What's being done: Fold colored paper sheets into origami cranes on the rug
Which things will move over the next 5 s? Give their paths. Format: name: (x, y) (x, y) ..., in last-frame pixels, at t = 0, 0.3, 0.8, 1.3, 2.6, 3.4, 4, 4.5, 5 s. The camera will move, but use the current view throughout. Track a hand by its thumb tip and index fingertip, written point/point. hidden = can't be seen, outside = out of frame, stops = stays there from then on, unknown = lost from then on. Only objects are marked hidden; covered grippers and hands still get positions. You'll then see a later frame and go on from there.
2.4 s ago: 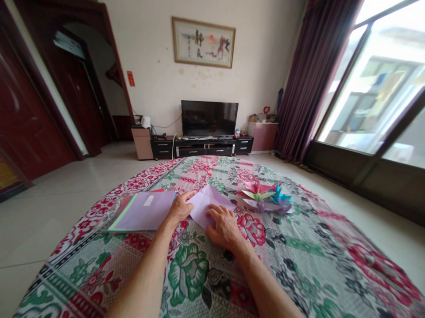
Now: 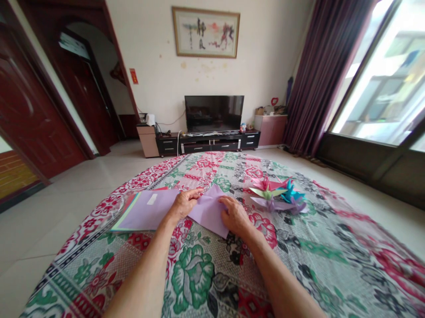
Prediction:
left hand: (196, 202)/(202, 191) (196, 202)/(203, 191) (195, 202)/(202, 191) (194, 202)/(199, 189) (197, 202)/(203, 199) (199, 203)/(207, 203) (201, 208)/(208, 205) (203, 205)/(213, 206) (204, 207)/(211, 207)
right hand: (225, 211)/(216, 202) (226, 211)/(220, 207) (227, 215)/(222, 211) (218, 232)/(215, 218) (219, 215)/(211, 214) (222, 202)/(214, 199) (220, 197)/(217, 195) (222, 197)/(217, 194) (245, 227)/(224, 217)

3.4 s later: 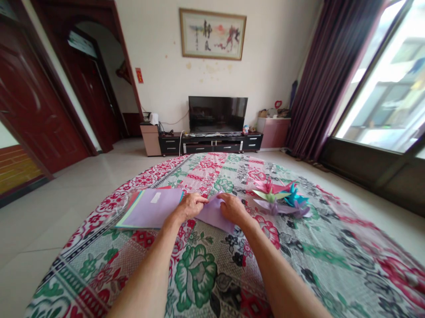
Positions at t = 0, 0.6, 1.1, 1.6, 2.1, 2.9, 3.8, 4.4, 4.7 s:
folded lavender paper sheet: (215, 213) (216, 214) (219, 215) (220, 213) (217, 212) (218, 207) (222, 206) stops
right hand: (224, 203)/(217, 200) (223, 198)/(220, 196) (225, 198)/(219, 195) (247, 229)/(227, 218) (240, 224)/(230, 225) (233, 210)/(230, 202) (233, 213)/(225, 210) (229, 207)/(225, 198) (231, 206)/(226, 196)

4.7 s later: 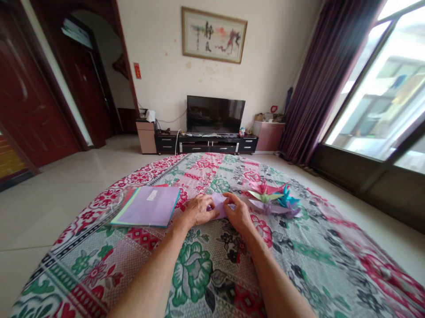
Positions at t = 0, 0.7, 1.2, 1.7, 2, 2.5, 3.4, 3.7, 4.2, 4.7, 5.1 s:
folded lavender paper sheet: (218, 206) (219, 205) (214, 208) (215, 214) (217, 214) stops
left hand: (216, 212)/(214, 210) (214, 211)/(215, 210) (206, 207)/(214, 208) (205, 212)/(216, 208) (207, 213)/(217, 209) (214, 219)/(216, 214) stops
right hand: (227, 205)/(223, 195) (225, 204)/(222, 205) (222, 202)/(219, 203) (227, 207)/(226, 209) (231, 209)/(227, 208) (232, 204)/(227, 201) (223, 213)/(221, 207) stops

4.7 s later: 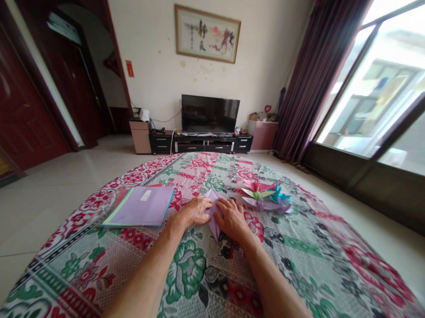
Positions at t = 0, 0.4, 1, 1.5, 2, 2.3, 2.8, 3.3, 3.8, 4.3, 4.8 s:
left hand: (208, 215)/(214, 211) (207, 215)/(214, 211) (207, 216)/(218, 211) (206, 215)/(218, 210) (211, 210)/(217, 205) (209, 209)/(215, 196) (212, 210)/(216, 206) stops
right hand: (217, 212)/(214, 205) (216, 212)/(214, 204) (216, 212)/(214, 204) (216, 212)/(214, 205) (215, 212)/(214, 204) (215, 212)/(214, 204) (216, 212)/(214, 205) (212, 224)/(212, 207) (222, 229)/(217, 215) (224, 239)/(216, 238) (225, 241)/(215, 241)

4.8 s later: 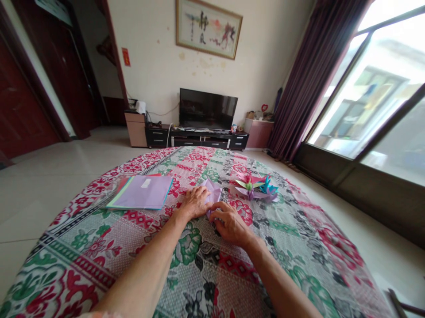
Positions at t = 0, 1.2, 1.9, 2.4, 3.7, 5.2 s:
left hand: (210, 202)/(211, 194) (212, 203)/(212, 195) (213, 204)/(211, 196) (211, 206)/(212, 197) (202, 202)/(208, 205) (199, 195)/(198, 196)
right hand: (218, 222)/(210, 222) (215, 214)/(212, 217) (218, 191)/(216, 184) (219, 188)/(217, 187) (210, 198)/(210, 196) (208, 199)/(213, 198)

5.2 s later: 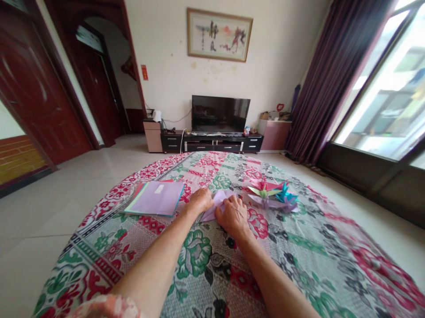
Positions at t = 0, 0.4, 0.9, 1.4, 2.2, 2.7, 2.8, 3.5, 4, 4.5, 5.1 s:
left hand: (210, 202)/(209, 203) (209, 216)/(207, 214) (206, 219)/(207, 212) (205, 221)/(206, 214) (202, 222)/(206, 215) (201, 216)/(206, 214) stops

